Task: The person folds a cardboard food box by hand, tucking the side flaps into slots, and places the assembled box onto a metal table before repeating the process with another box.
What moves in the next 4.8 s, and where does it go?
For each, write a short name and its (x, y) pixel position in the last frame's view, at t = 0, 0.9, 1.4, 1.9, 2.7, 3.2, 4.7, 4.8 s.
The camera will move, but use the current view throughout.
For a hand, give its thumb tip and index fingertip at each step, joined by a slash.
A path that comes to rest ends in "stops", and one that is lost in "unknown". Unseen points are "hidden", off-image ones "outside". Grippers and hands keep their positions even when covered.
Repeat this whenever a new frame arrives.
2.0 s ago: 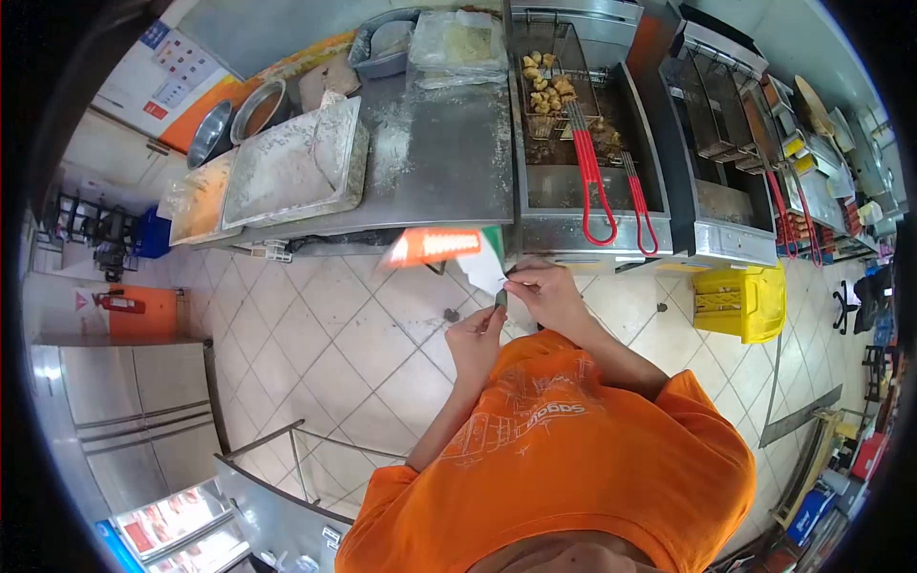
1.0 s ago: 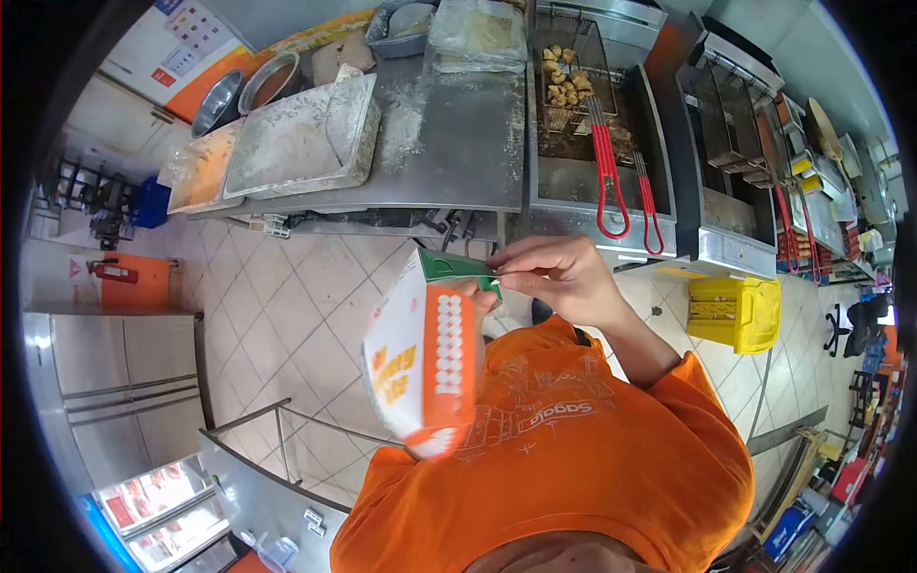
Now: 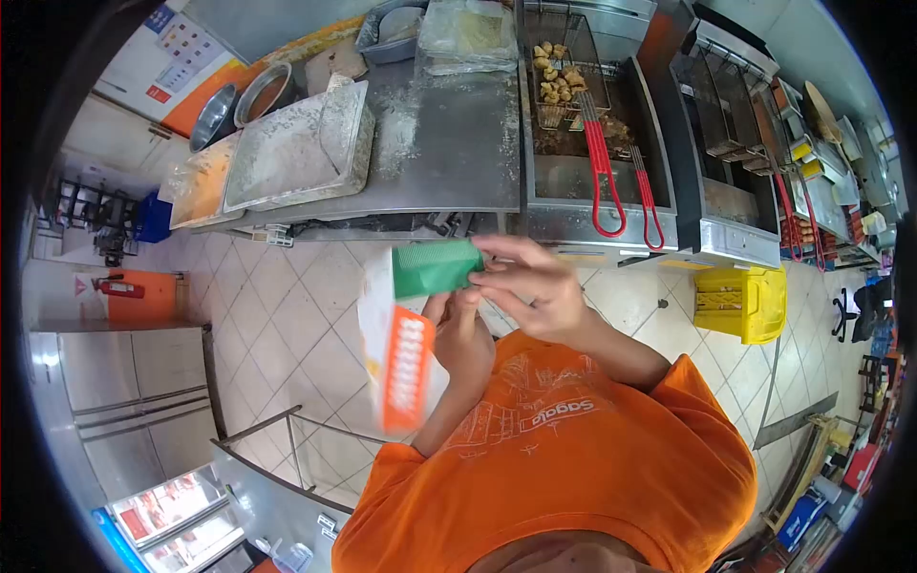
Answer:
printed cardboard food box: (408, 322) (458, 278) (446, 285) (442, 279) (457, 240) (474, 270) (460, 266) (446, 267)
left hand: (460, 286)/(455, 268) (470, 284)/(462, 275) (497, 293)/(479, 281) (489, 290)/(481, 278) (509, 283)/(494, 248) (502, 257)/(495, 244) (484, 263)/(473, 246) (471, 260)/(459, 242)
right hand: (485, 295)/(474, 278) (515, 263)/(511, 251) (505, 287)/(498, 278) (505, 301)/(499, 289) (536, 238)/(534, 231) (520, 232)/(518, 222) (515, 276)/(495, 250) (511, 317)/(484, 254)

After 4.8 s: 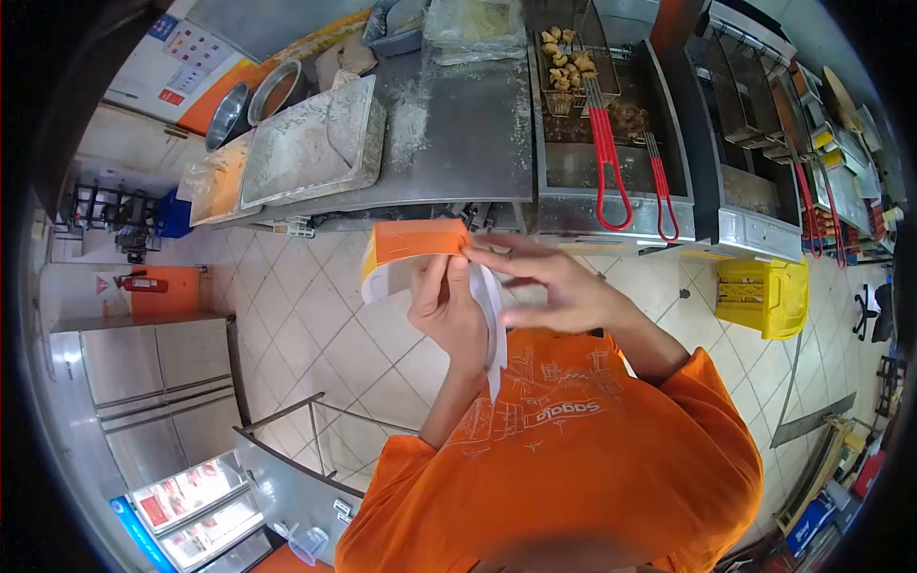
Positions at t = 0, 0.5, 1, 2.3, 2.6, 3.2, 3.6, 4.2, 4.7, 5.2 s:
printed cardboard food box: (437, 265) (480, 209) (461, 224) (464, 335) (434, 319) (447, 341) (446, 347) (457, 308) (428, 309) (409, 242)
left hand: (463, 258)/(451, 239) (530, 302)/(526, 285) (500, 274)/(500, 270) (513, 286)/(511, 268) (496, 278)/(500, 270) (509, 283)/(518, 277) (501, 283)/(501, 275) (505, 262)/(505, 245) (487, 253)/(487, 240) (447, 256)/(441, 239)
right hand: (502, 315)/(473, 253) (534, 236)/(524, 230) (529, 250)/(528, 251) (528, 262)/(525, 256) (526, 263)/(522, 256) (530, 268)/(523, 262) (529, 278)/(520, 271) (528, 257)/(524, 240) (502, 241)/(506, 228) (490, 257)/(485, 240)

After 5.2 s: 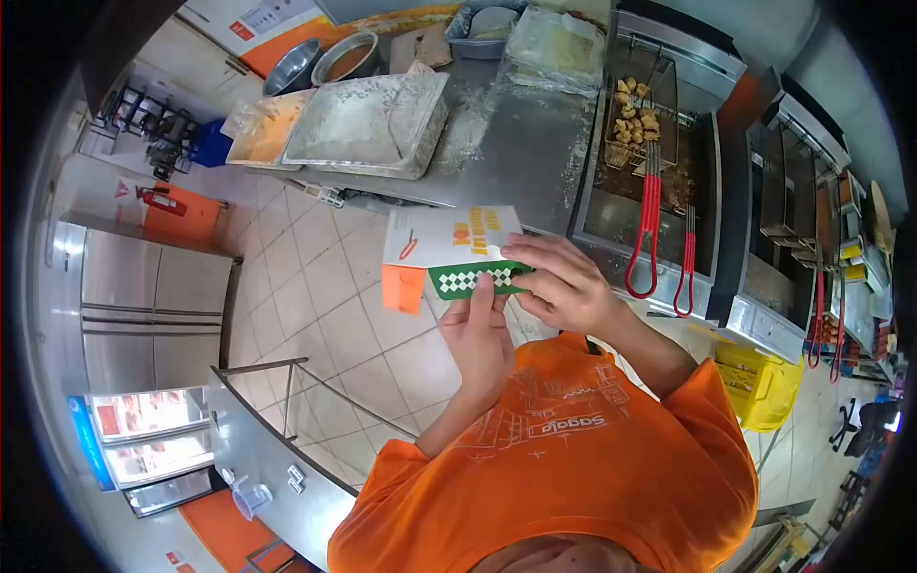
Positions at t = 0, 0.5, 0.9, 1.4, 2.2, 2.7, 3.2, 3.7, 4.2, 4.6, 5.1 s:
printed cardboard food box: (451, 258) (444, 280) (435, 295) (425, 301) (469, 276) (487, 318) (468, 361) (465, 374) (463, 370) (459, 357) (451, 346)
left hand: (483, 281)/(481, 264) (476, 284)/(479, 267) (504, 283)/(498, 269) (509, 300)/(512, 283) (532, 322)/(533, 311) (524, 343)/(530, 353) (524, 361)/(538, 364) (514, 365)/(530, 366) (514, 362)/(530, 360) (513, 355)/(522, 347) (496, 334)/(497, 319)
right hand: (521, 293)/(522, 278) (512, 289)/(509, 268) (526, 262)/(523, 258) (526, 283)/(521, 283) (549, 293)/(552, 291) (542, 334)/(546, 336) (543, 364)/(546, 360) (539, 372)/(542, 366) (536, 369)/(538, 365) (528, 351)/(523, 343) (527, 350)/(506, 321)

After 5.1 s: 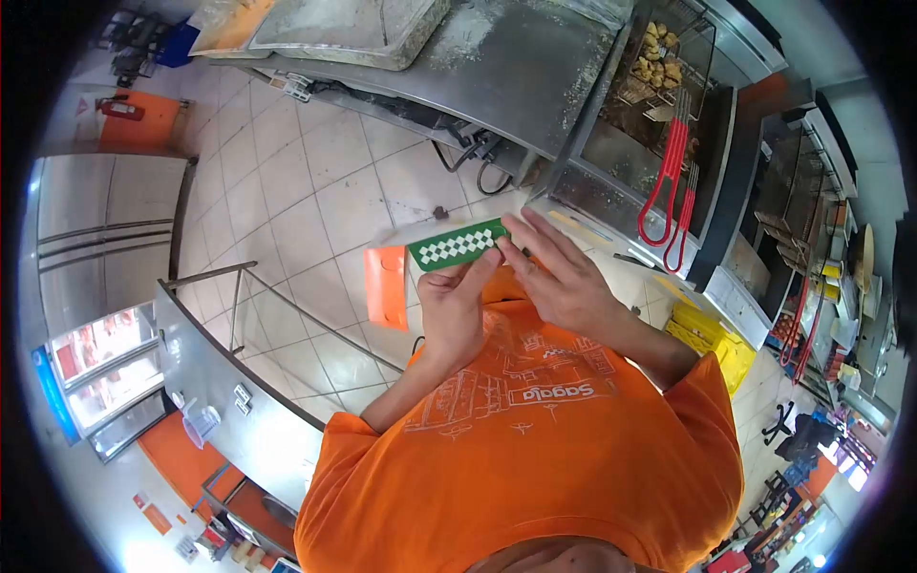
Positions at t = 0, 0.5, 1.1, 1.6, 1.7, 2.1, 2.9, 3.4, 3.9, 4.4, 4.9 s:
printed cardboard food box: (430, 265) (516, 225) (522, 251) (476, 322) (470, 352) (423, 417) (405, 520) (382, 557) (396, 552) (403, 546) (401, 545)
left hand: (489, 256)/(492, 238) (476, 230)/(492, 249) (518, 137)/(512, 164) (499, 291)/(490, 297) (496, 326)/(486, 328) (456, 417)/(465, 401) (410, 538)/(415, 546) (378, 562)/outside (402, 559)/(407, 557) (409, 551)/(413, 549) (417, 543)/(427, 539)
right hand: (520, 280)/(504, 243) (557, 209)/(557, 180) (566, 179)/(558, 198) (559, 342)/(533, 346) (529, 387)/(522, 376) (423, 449)/(443, 452) (377, 541)/(399, 521) (365, 553)/(371, 561) (385, 549)/(379, 559) (394, 540)/(389, 551) (403, 542)/(398, 552)

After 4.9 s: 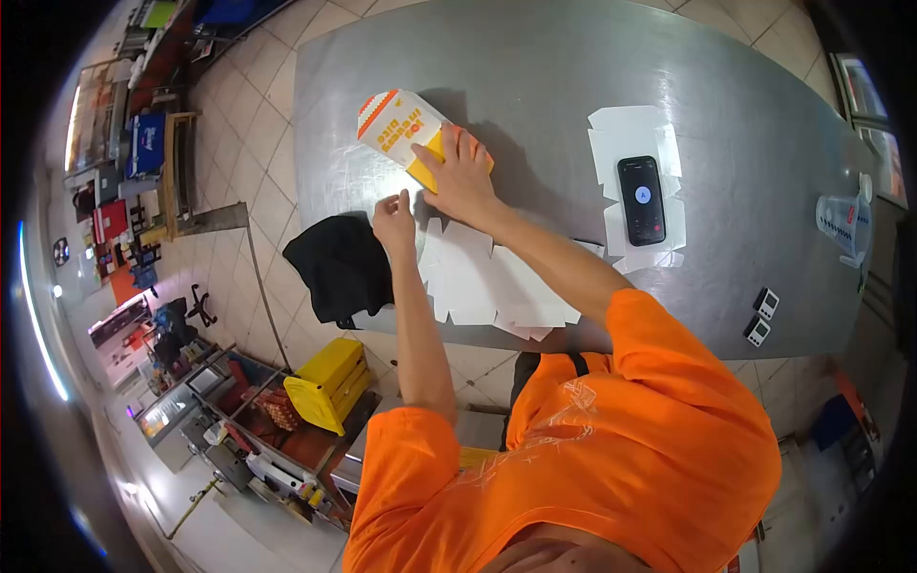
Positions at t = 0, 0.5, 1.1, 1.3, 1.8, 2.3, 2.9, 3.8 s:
printed cardboard food box: (494, 282) (502, 290) (458, 406) (463, 432) (472, 530) (505, 560) (525, 563) (516, 568)
left hand: (406, 190)/(397, 201) (445, 307)/(422, 314) (379, 467)/(410, 434) (443, 489)/(449, 478) (482, 549)/(482, 542) (503, 571)/outside outside outside
right hand: (429, 189)/(419, 145) (529, 272)/(518, 262) (519, 421)/(497, 435) (508, 436)/(489, 446) (490, 536)/(481, 543) (491, 561)/(489, 561) (496, 570)/(498, 570) outside

